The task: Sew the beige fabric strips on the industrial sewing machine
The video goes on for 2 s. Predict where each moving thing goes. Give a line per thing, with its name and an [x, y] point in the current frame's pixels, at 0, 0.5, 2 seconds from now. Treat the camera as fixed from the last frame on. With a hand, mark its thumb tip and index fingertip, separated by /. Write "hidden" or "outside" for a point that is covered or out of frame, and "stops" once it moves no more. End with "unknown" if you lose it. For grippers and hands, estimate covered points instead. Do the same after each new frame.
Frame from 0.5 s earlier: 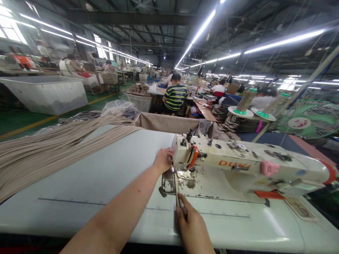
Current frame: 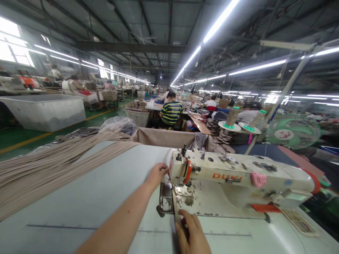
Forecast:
beige fabric strip: [167, 159] [150, 161] [123, 179]
small metal thread snips: [184, 226] hidden [170, 230]
left hand: [168, 169]/[167, 171] [155, 178]/[153, 182] [109, 215]/[112, 216]
right hand: [179, 220]/[178, 210] [167, 217]/[162, 220] [174, 225]/[170, 212]

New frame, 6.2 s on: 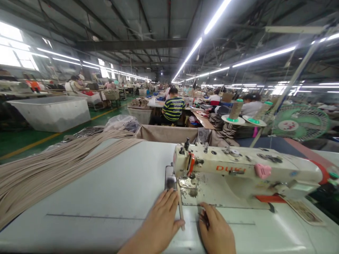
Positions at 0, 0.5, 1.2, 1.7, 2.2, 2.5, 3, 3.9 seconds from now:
beige fabric strip: [180, 203] [179, 190] hidden hidden hidden hidden hidden hidden
beige fabric strip: hidden hidden hidden hidden hidden [166, 153] [158, 159] [160, 168]
left hand: [183, 221]/[181, 194] [182, 218]/[181, 196] [179, 201]/[179, 186] [178, 200]/[179, 185] [177, 176]/[183, 172] [176, 176]/[180, 174] [172, 182]/[172, 184] [180, 203]/[181, 198]

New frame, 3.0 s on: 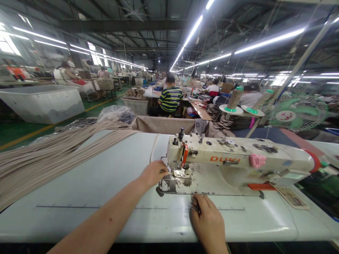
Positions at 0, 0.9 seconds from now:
beige fabric strip: [153, 150] [155, 159]
left hand: [166, 172]/[166, 174] [174, 191]/[175, 187]

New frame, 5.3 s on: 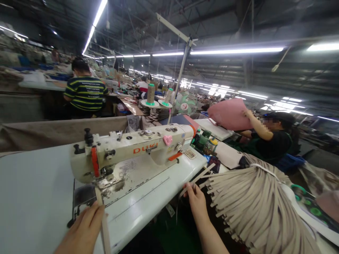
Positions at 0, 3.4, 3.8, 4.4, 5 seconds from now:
beige fabric strip: [200, 176] hidden hidden hidden [56, 160]
beige fabric strip: hidden [99, 207] [99, 201] [98, 197] [92, 200]
small metal thread snips: hidden [115, 224] [110, 212] [108, 211] [109, 209]
right hand: [186, 181]/[184, 188] [106, 224]/[102, 212] [102, 215]/[100, 204] [101, 212]/[99, 203] [100, 210]/[98, 209]

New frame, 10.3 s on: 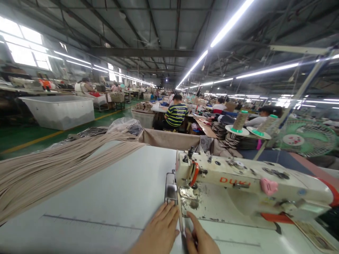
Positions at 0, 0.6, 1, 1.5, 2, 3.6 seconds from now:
beige fabric strip: [180, 210] [179, 197] hidden hidden hidden hidden
beige fabric strip: hidden hidden hidden hidden [169, 160] [164, 172]
left hand: [181, 228]/[182, 208] [177, 219]/[181, 200] [177, 211]/[180, 196] [175, 187]/[179, 184] [176, 186]/[177, 184] [178, 217]/[181, 209]
right hand: [191, 231]/[187, 212] [195, 234]/[189, 221] [197, 238]/[189, 225] [196, 237]/[189, 225] [197, 240]/[190, 227] [196, 238]/[191, 228]

